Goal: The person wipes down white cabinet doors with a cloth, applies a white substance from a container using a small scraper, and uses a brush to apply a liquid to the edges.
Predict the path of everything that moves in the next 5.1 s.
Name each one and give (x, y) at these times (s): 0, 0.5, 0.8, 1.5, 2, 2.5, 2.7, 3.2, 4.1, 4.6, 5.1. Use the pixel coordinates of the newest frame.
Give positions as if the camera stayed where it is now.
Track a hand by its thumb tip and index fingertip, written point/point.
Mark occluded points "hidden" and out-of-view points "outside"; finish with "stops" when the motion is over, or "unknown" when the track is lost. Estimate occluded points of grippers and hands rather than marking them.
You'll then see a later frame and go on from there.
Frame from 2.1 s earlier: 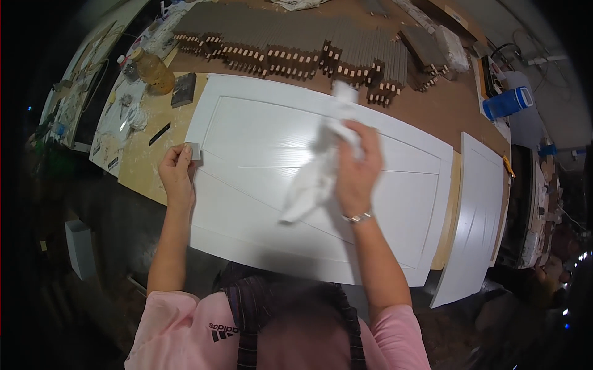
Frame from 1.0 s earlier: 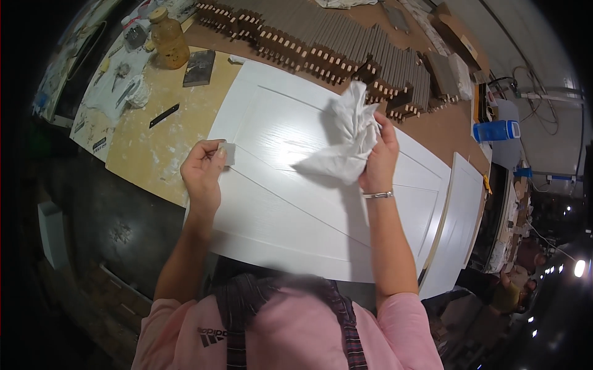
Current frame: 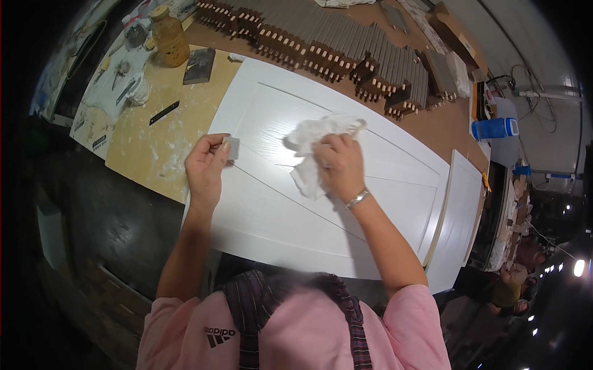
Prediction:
white cloth: (317, 148) (382, 173) (381, 173) (384, 171) (382, 173) (299, 139) (343, 147) (339, 146) (336, 148) stops
small gray sanding pad: (232, 148) (307, 145) (309, 145) (333, 153) (217, 108) (199, 129) (219, 135) (245, 99) (221, 137) (237, 146) (214, 164)
left hand: (224, 145)/(226, 137) (302, 148)/(309, 136) (302, 150)/(310, 139) (335, 155)/(340, 145) (207, 103)/(215, 101) (194, 132)/(193, 116) (214, 146)/(218, 127) (241, 104)/(245, 92) (218, 142)/(221, 125) (228, 146)/(238, 134) (213, 173)/(216, 155)
right hand: (329, 158)/(323, 153) (387, 172)/(391, 166) (386, 172)/(390, 165) (385, 173)/(389, 167) (383, 174)/(391, 165) (298, 163)/(300, 143) (334, 157)/(338, 148) (336, 156)/(341, 147) (335, 163)/(335, 147) stops

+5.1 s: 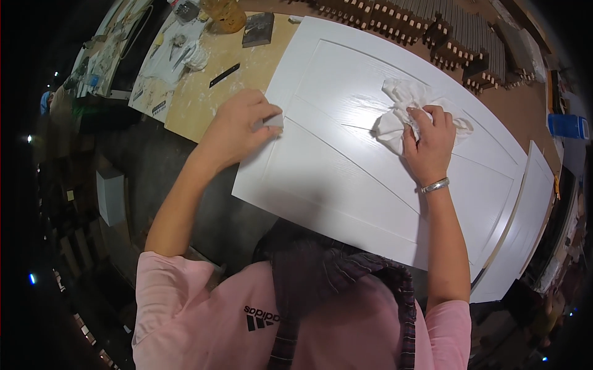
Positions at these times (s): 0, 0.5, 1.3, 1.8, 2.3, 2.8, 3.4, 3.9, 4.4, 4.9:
white cloth: (408, 113) (406, 114) (381, 108) (438, 124) (414, 164) (449, 199) (471, 285) (473, 268) stops
small gray sanding pad: (274, 122) (264, 181) (267, 134) (264, 133) (263, 128) (252, 122) (390, 150) (486, 229) (506, 189) (506, 219)
left hand: (272, 131)/(277, 113) (257, 186)/(265, 170) (266, 142)/(263, 125) (258, 138)/(258, 122) (256, 135)/(257, 120) (245, 126)/(247, 113) (382, 160)/(388, 140) (480, 219)/(491, 224) (501, 185)/(511, 189) (499, 217)/(511, 219)
right hand: (408, 128)/(410, 112) (411, 126)/(410, 110) (384, 124)/(379, 110) (443, 135)/(437, 121) (394, 187)/(396, 172) (433, 216)/(435, 204) (465, 292)/(470, 289) (466, 276)/(472, 270) stops

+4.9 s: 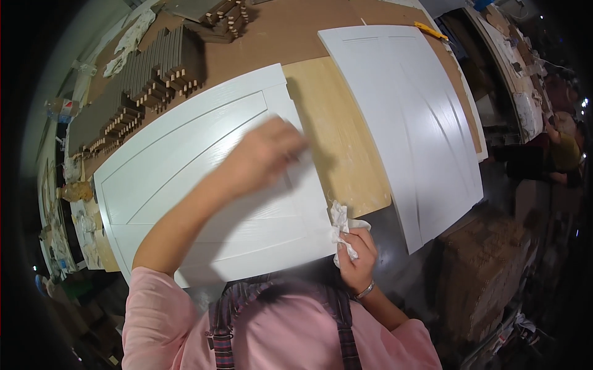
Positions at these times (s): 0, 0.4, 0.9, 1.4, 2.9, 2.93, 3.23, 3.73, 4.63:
white cloth: (342, 229) (358, 242) (363, 240) (361, 240) (347, 258) (347, 258) (346, 261) (342, 253) (338, 224)
small gray sanding pad: (298, 153) (315, 167) (290, 103) (309, 169) (336, 233) (338, 242) (336, 207) (336, 200) (314, 176)
left hand: (287, 161)/(304, 146) (303, 179)/(319, 166) (284, 114)/(292, 101) (300, 176)/(313, 160) (332, 236)/(345, 234) (332, 241)/(345, 239) (328, 208)/(342, 206) (326, 203)/(342, 196) (302, 183)/(317, 166)
right hand: (342, 245)/(341, 236) (360, 253)/(361, 245) (365, 253)/(366, 245) (363, 253)/(364, 245) (345, 269)/(347, 264) (345, 269)/(347, 264) (343, 271)/(346, 266) (340, 265)/(343, 259) (334, 237)/(337, 226)

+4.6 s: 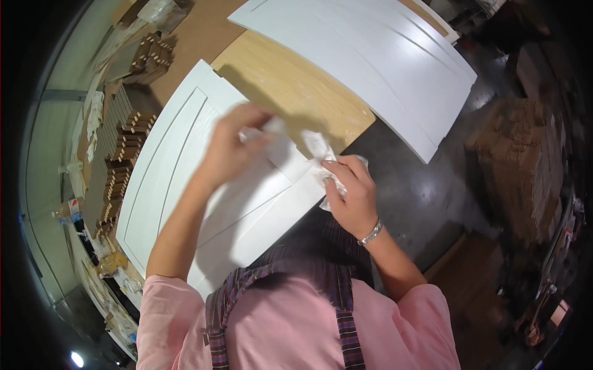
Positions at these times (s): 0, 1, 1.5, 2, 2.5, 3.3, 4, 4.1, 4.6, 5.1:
white cloth: (326, 165) (358, 173) (361, 164) (334, 149) (308, 124) (182, 202) (167, 229) (167, 228) (167, 227) (166, 235)
small gray sanding pad: (272, 128) (207, 68) (202, 61) (200, 79) (174, 97) (143, 298) (155, 301) stops
narrow metal scraper with white tip: hidden hidden hidden hidden hidden (118, 308) (129, 296) (129, 293) (130, 297) (122, 309)
left hand: (265, 140)/(270, 117) (207, 75)/(206, 66) (195, 62)/(201, 66) (204, 86)/(206, 72) (174, 103)/(176, 93) (147, 302)/(145, 294) (137, 294)/(133, 293) (139, 290)/(136, 290) (137, 296)/(139, 294) (141, 296)/(144, 297)
right hand: (329, 182)/(325, 168) (368, 176)/(365, 164) (372, 168)/(367, 156) (347, 153)/(341, 139) (321, 128)/(314, 110) (206, 231)/(186, 219) (184, 251)/(170, 242) (184, 251)/(170, 241) (184, 250)/(170, 240) (157, 287)/(146, 281)

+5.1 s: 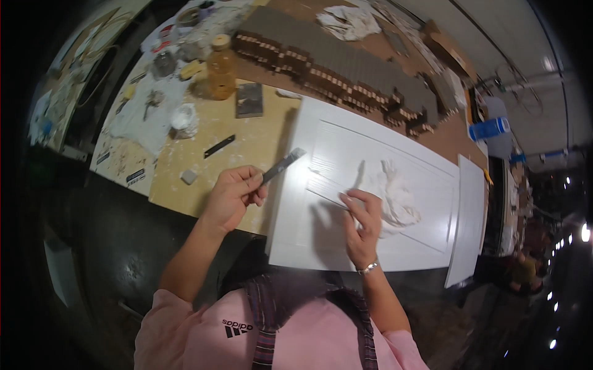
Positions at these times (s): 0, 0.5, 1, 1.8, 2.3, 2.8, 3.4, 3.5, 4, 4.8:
white cloth: (391, 198) (391, 198) (393, 201) (403, 199) stops
narrow metal scraper with white tip: (281, 166) (449, 242) (467, 262) (462, 260) (463, 259) (460, 260) (461, 261) (459, 263) (462, 261) (457, 269)
left hand: (259, 174)/(263, 181) (372, 220)/(372, 209) (395, 208)/(399, 191) stops
right hand: (345, 215)/(343, 197) (411, 240)/(402, 240) (448, 268)/(446, 272) (438, 266)/(440, 270) (439, 266)/(440, 270) (436, 267)/(439, 270) (438, 268)/(439, 271) (435, 270)/(436, 272) (438, 268)/(440, 272) (433, 277)/(435, 278)

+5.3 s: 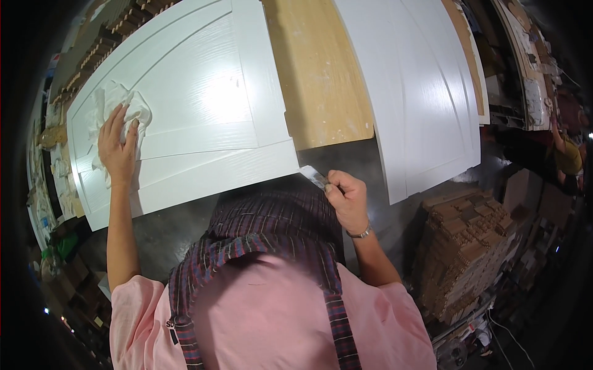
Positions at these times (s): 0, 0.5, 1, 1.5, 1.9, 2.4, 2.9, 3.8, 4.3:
narrow metal scraper with white tip: (316, 179) (317, 166) (317, 146) (309, 114) (309, 111) (306, 42) (288, 1) outside outside
right hand: (325, 188)/(331, 193) (326, 177)/(332, 182) (328, 157)/(331, 165) (319, 124)/(322, 133) (319, 121)/(324, 128) (318, 53)/(321, 63) (296, 10)/(301, 20) outside/(295, 2) outside/(295, 2)

